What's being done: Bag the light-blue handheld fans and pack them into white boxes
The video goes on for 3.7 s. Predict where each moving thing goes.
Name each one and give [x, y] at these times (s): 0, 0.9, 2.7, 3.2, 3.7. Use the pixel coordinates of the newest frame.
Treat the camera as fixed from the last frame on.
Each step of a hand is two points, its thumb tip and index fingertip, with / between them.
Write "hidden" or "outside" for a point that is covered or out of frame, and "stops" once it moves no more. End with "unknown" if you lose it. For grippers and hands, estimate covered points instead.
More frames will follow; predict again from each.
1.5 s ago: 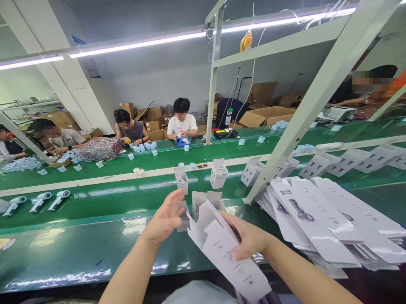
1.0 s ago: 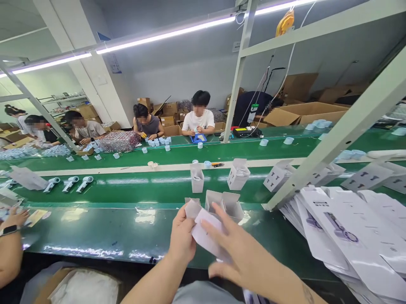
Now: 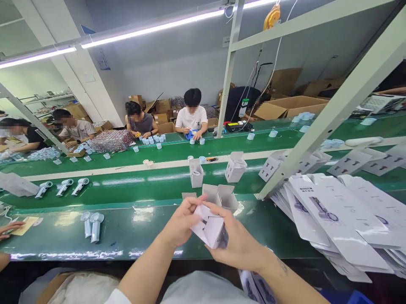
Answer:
white fan packaging box: [210, 226] [225, 234] [245, 199] stops
left hand: [200, 218]/[201, 208] [202, 209]/[207, 204] [252, 247]/[245, 240] unknown
right hand: [214, 242]/[209, 209] [236, 258]/[220, 210] unknown

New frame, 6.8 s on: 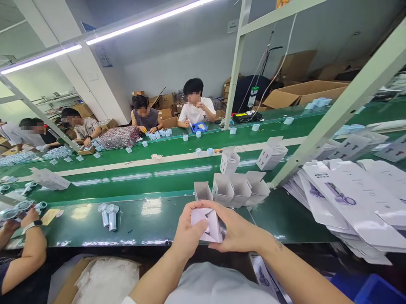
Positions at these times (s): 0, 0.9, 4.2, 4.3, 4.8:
white fan packaging box: [207, 225] [245, 243] [276, 186] stops
white fan packaging box: hidden hidden [257, 239] [258, 242] [257, 220]
left hand: [208, 222]/[201, 207] [229, 215]/[245, 228] unknown
right hand: [214, 246]/[198, 206] [250, 274]/[234, 250] [275, 284]/[251, 223] [276, 289]/[244, 223] [254, 243]/[255, 216]

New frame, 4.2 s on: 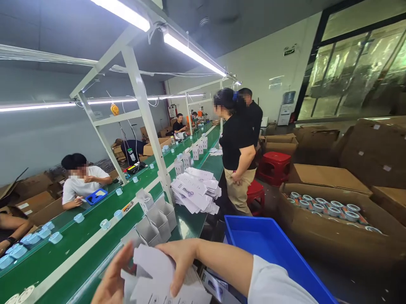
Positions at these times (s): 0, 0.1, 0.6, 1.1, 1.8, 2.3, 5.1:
white fan packaging box: [159, 279] [159, 282] [157, 259] [157, 264] [165, 276] [169, 275] outside
right hand: outside/[153, 268] outside/[148, 275] [160, 285]/[148, 259] [157, 292]/[141, 252] [167, 295]/[144, 261] [171, 294]/[144, 259] [184, 253]/[179, 250]

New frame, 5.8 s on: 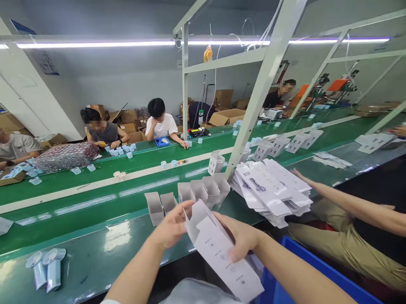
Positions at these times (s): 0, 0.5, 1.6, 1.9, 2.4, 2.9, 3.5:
white fan packaging box: [221, 251] [192, 231] [195, 242] [190, 228] [196, 230] [196, 231] [197, 236]
left hand: [189, 225]/[193, 201] [183, 220]/[180, 207] [177, 228]/[178, 209] [180, 215]/[180, 206] [196, 223]/[190, 211] [194, 226]/[190, 216] [188, 218]/[186, 208]
right hand: [234, 262]/[201, 223] [200, 253]/[194, 217] [207, 252]/[192, 233] [197, 247]/[185, 214] [195, 245]/[197, 205] [198, 248]/[194, 207] [197, 255]/[193, 213]

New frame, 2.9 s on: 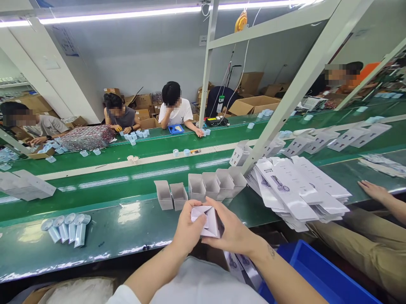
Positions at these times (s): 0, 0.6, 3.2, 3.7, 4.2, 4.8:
white fan packaging box: [206, 222] [207, 228] hidden hidden [152, 197] [152, 197]
white fan packaging box: hidden hidden [331, 209] [243, 225] [227, 271] [202, 251]
left hand: [204, 217]/[200, 207] [199, 209]/[197, 198] unknown
right hand: [206, 238]/[206, 199] [205, 244]/[205, 204] [311, 193]/[319, 189] [251, 237]/[250, 228] [219, 259]/[199, 239] [216, 259]/[179, 229]

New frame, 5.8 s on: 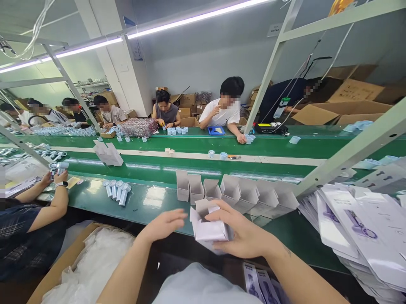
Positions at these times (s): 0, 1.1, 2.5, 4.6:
white fan packaging box: [211, 226] [219, 240] [234, 237] hidden
left hand: [185, 230]/[185, 221] [222, 239]/[215, 218] [218, 209]/[218, 202] unknown
right hand: [218, 243]/[208, 221] [225, 266]/[216, 219] [245, 264]/[230, 211] outside

